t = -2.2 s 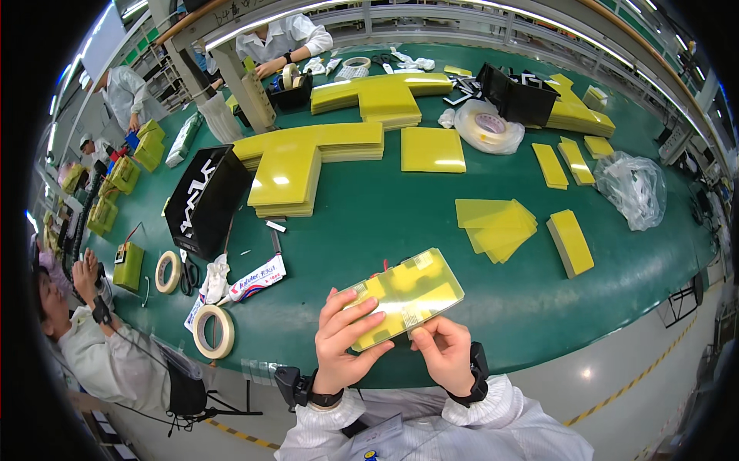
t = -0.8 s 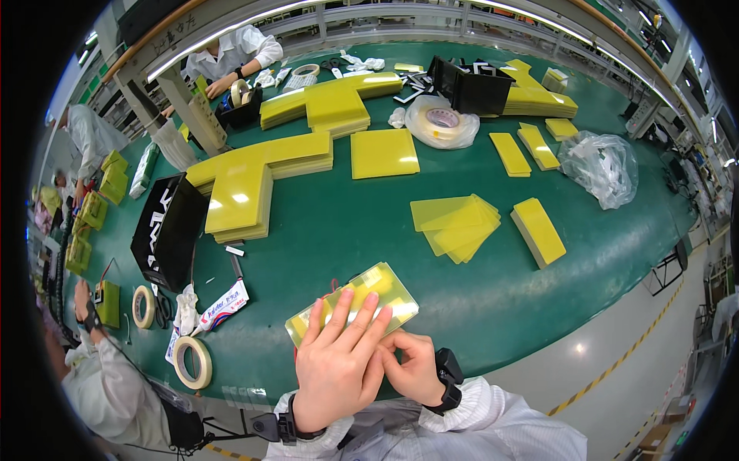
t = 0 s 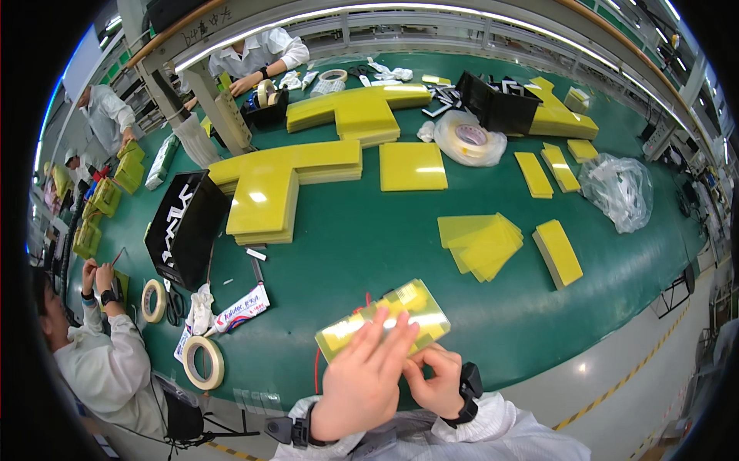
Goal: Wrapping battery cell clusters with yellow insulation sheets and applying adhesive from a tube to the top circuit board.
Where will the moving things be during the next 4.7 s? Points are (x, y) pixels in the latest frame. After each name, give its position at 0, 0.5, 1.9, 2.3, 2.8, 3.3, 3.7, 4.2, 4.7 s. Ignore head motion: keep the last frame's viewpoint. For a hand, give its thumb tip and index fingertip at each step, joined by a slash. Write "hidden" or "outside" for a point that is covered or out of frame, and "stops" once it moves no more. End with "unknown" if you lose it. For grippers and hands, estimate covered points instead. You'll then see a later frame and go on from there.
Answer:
yellow-wrapped battery pack with wires: (385, 323) (400, 345) (392, 350) (381, 332) (367, 330) (349, 333) (335, 323) (375, 314) (371, 316)
left hand: (383, 375)/(408, 328) (346, 387)/(334, 358) (367, 405)/(338, 360) (362, 373)/(340, 340) (329, 378)/(329, 341) (355, 381)/(297, 332) (307, 360)/(269, 306) (337, 357)/(301, 290) (243, 380)/(236, 376)
right hand: (398, 362)/(404, 363) (412, 384)/(411, 378) (457, 352)/(469, 336) (430, 362)/(401, 307) (391, 411)/(419, 361) (414, 376)/(412, 336) (383, 345)/(363, 266) (428, 347)/(429, 248) (481, 410)/(473, 408)

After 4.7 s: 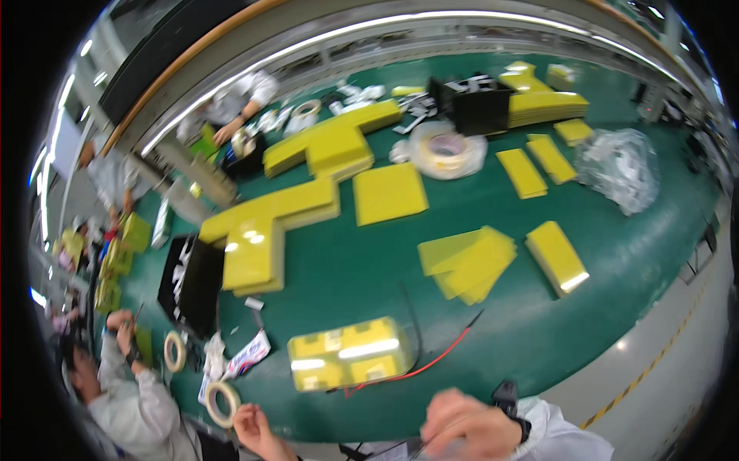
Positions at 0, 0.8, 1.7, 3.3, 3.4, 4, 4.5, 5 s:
left hand: (259, 410)/(252, 407) (297, 439)/(306, 441) (282, 430)/(283, 427) (299, 442)/(292, 437) (296, 438)/(290, 433) (290, 449)/(276, 436) (285, 457)/(281, 454) (220, 414)/(221, 416)
right hand: (449, 447)/(433, 447) (317, 450)/(291, 439) (320, 439)/(292, 422) (306, 438)/(300, 431) (301, 437)/(298, 432) (293, 418)/(297, 416) (307, 460)/(299, 447) (314, 432)/(309, 427)

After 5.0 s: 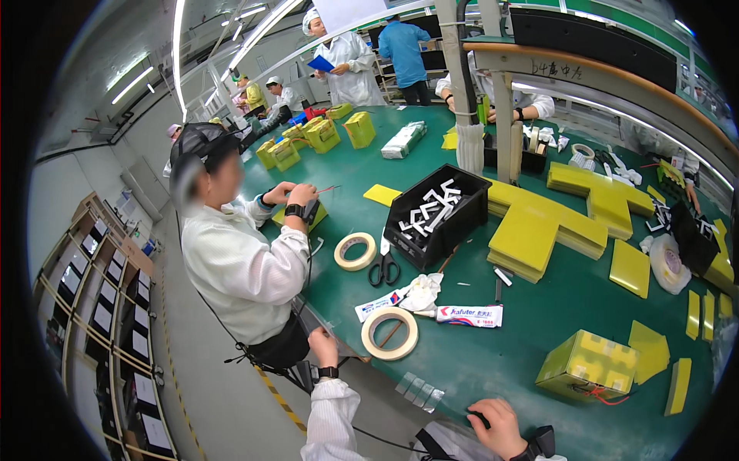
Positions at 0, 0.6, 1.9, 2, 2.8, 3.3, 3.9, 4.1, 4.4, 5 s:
piece of clear tape: hidden hidden (497, 445) (507, 439) (633, 374) (622, 373) (615, 375) (615, 375) (610, 376) hidden
left hand: (327, 329)/(325, 331) (312, 335)/(320, 332) (488, 443)/(482, 445) (490, 438)/(484, 440) (564, 380)/(569, 364) (553, 381)/(560, 371) (552, 381)/(558, 372) (552, 380)/(560, 371) (549, 380)/(556, 371) (556, 380)/(568, 371)
right hand: (473, 416)/(474, 409) (467, 420)/(470, 412) (502, 455)/(518, 444) (513, 452)/(530, 440) (642, 372)/(640, 380) (624, 373)/(626, 382) (626, 372)/(618, 382) (627, 372)/(619, 382) (616, 376)/(608, 383) (603, 398)/(618, 377)

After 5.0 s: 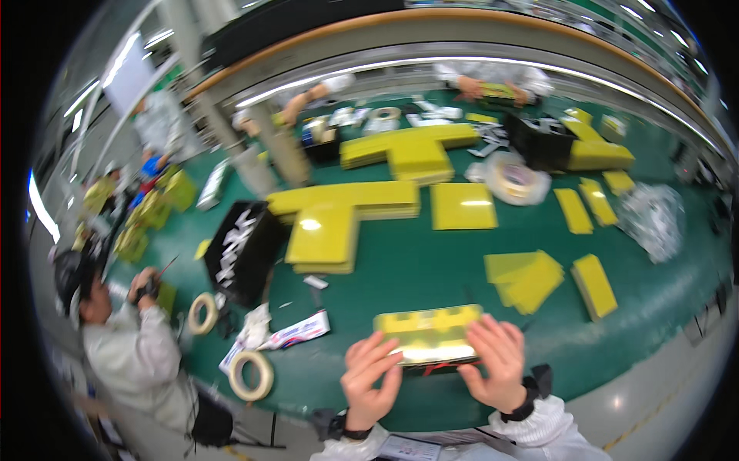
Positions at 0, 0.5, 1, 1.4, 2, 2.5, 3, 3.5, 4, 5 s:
piece of clear tape: hidden hidden (300, 412) (302, 411) (335, 435) (423, 414) (359, 346) (379, 340) (382, 335) (398, 327)
left hand: (391, 368)/(397, 356) (319, 428)/(308, 417) (301, 423)/(301, 420) (300, 415)/(297, 413) (322, 431)/(311, 420) (330, 409)/(320, 401) (350, 347)/(349, 355) (372, 332)/(365, 343) (368, 329)/(366, 340) (391, 332)/(391, 346)
right hand: (459, 365)/(467, 338) (401, 431)/(395, 423) (349, 440)/(331, 420) (349, 443)/(330, 421) (347, 438)/(343, 439) (430, 417)/(432, 421) (443, 402)/(449, 392) (464, 392)/(469, 383) (403, 379)/(400, 353) (398, 367)/(397, 344)

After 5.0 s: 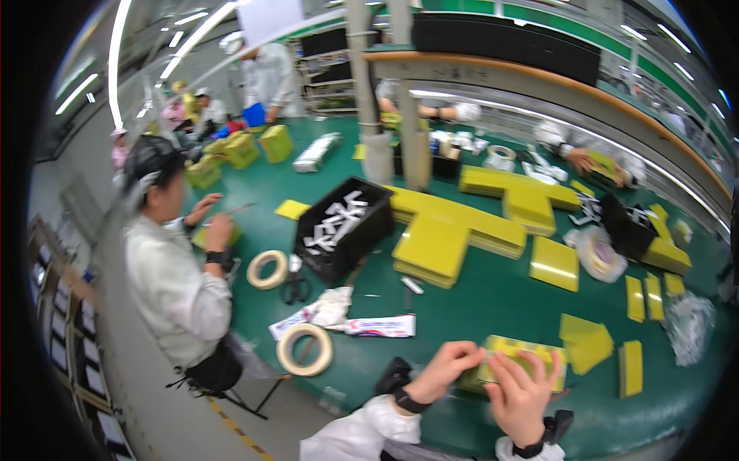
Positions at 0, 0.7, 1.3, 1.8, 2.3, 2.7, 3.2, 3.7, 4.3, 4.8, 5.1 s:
yellow-wrapped battery pack with wires: (515, 366) (511, 367) (498, 368) (484, 363) (479, 362) (485, 370) (482, 383) (482, 386) (480, 380) (491, 377) (492, 378)
left hand: (478, 354)/(471, 367) (462, 353)/(458, 351) (464, 388)/(463, 349) (455, 392)/(457, 347) (461, 390)/(465, 346) (469, 396)/(473, 356) (471, 382)/(467, 375) (458, 371)/(470, 376) (447, 380)/(451, 377) (429, 382)/(437, 382) (429, 381)/(435, 382)
right hand: (484, 385)/(492, 365) (483, 385)/(490, 369) (541, 403)/(553, 368) (530, 405)/(551, 370) (524, 402)/(541, 355) (530, 399)/(537, 364) (533, 372)/(521, 387) (530, 375)/(519, 386) (528, 369)/(522, 391) (538, 379)/(539, 392) (550, 372)/(550, 386)

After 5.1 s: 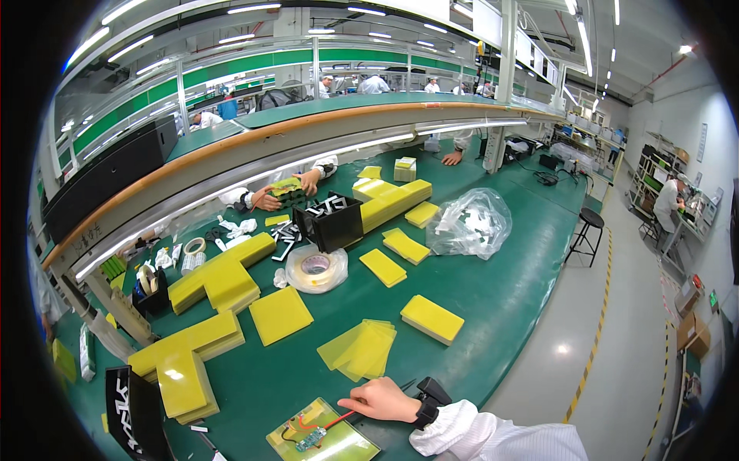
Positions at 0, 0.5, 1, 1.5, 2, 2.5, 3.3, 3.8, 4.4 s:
yellow-wrapped battery pack with wires: (321, 438) (327, 439) (334, 438) (338, 438) (318, 446) stops
white adhesive tube: (219, 456) (219, 456) (219, 456) (219, 456) (219, 456) outside outside outside outside
right hand: (343, 404)/(363, 407) (346, 398)/(357, 398) (350, 395)/(362, 396) (355, 395)/(366, 397) outside outside outside/(215, 460) outside outside

